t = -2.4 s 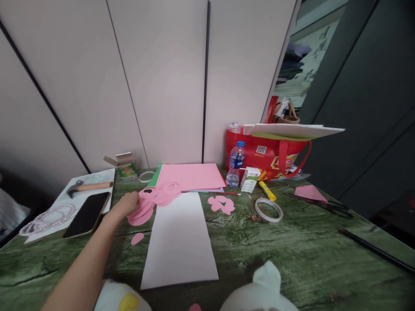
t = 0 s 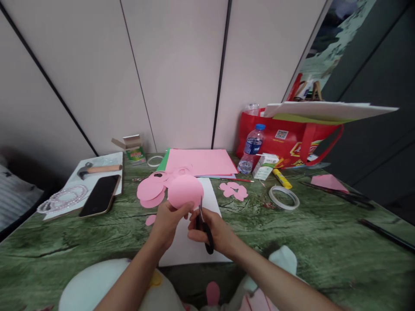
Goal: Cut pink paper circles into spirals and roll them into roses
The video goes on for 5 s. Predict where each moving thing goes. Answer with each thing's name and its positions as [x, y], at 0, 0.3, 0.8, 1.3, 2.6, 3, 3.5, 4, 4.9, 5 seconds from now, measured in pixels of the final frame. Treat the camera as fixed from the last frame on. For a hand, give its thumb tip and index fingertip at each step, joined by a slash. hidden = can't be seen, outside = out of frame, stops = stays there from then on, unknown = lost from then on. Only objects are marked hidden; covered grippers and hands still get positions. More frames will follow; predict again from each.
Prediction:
left hand: [194, 204]/[192, 209] [196, 205]/[193, 210] [196, 206]/[193, 210] [195, 203]/[190, 209] [196, 205]/[193, 219] [195, 203]/[189, 219] [195, 202]/[194, 219] [199, 209]/[194, 226] stops
right hand: [188, 239]/[193, 223] [189, 236]/[195, 219] [188, 237]/[195, 220] [190, 229]/[198, 218] [192, 228]/[197, 217] [191, 229]/[198, 220] [191, 229]/[197, 222] [193, 229]/[198, 215] [192, 226]/[199, 218] [193, 225]/[199, 219]

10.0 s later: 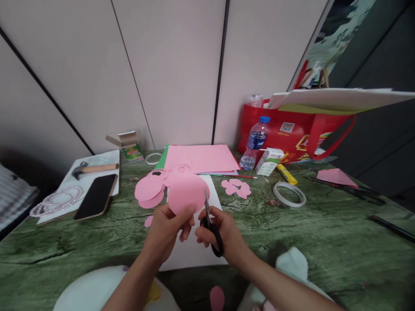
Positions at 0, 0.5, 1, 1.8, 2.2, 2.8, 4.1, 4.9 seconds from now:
left hand: [195, 205]/[191, 222] [197, 210]/[186, 226] [194, 207]/[183, 223] [196, 212]/[183, 225] [194, 210]/[182, 224] [197, 212]/[186, 228] stops
right hand: [193, 232]/[201, 221] [193, 236]/[202, 208] [192, 230]/[201, 209] [191, 238]/[200, 210] [192, 232]/[200, 211] [190, 241]/[199, 211] stops

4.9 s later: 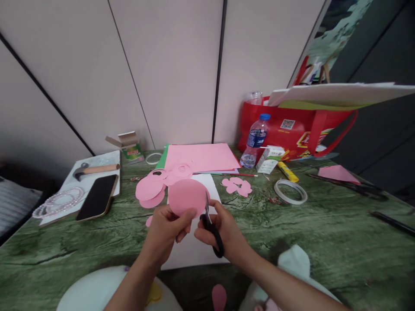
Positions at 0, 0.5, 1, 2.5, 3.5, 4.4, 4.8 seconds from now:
left hand: [196, 209]/[187, 228] [195, 207]/[185, 223] stops
right hand: [192, 238]/[200, 208] [192, 232]/[201, 206] [190, 233]/[198, 204] [192, 226]/[201, 202] [193, 228]/[202, 203] stops

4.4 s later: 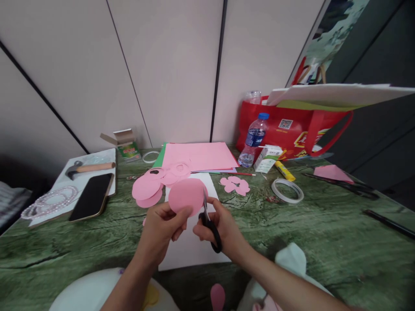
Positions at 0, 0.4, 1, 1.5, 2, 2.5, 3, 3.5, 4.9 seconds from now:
pink paper circle: [187, 197] [189, 197] [188, 194] [185, 196] [186, 196] [184, 189] [185, 200] [184, 197] [188, 200]
left hand: [193, 209]/[186, 223] [193, 207]/[185, 221] [190, 205]/[187, 216] [190, 206]/[182, 223] [190, 206]/[181, 222] [185, 200]/[183, 211] [192, 208]/[183, 223] [189, 207]/[182, 222] [194, 212]/[188, 225]

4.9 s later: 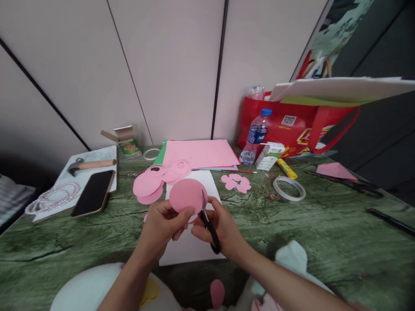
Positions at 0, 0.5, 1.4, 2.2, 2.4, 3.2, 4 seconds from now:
right hand: [188, 235]/[197, 205] [190, 229]/[198, 204] [188, 234]/[197, 205] [191, 227]/[199, 203] [191, 226]/[200, 201] [189, 233]/[198, 205] [192, 225]/[200, 202]

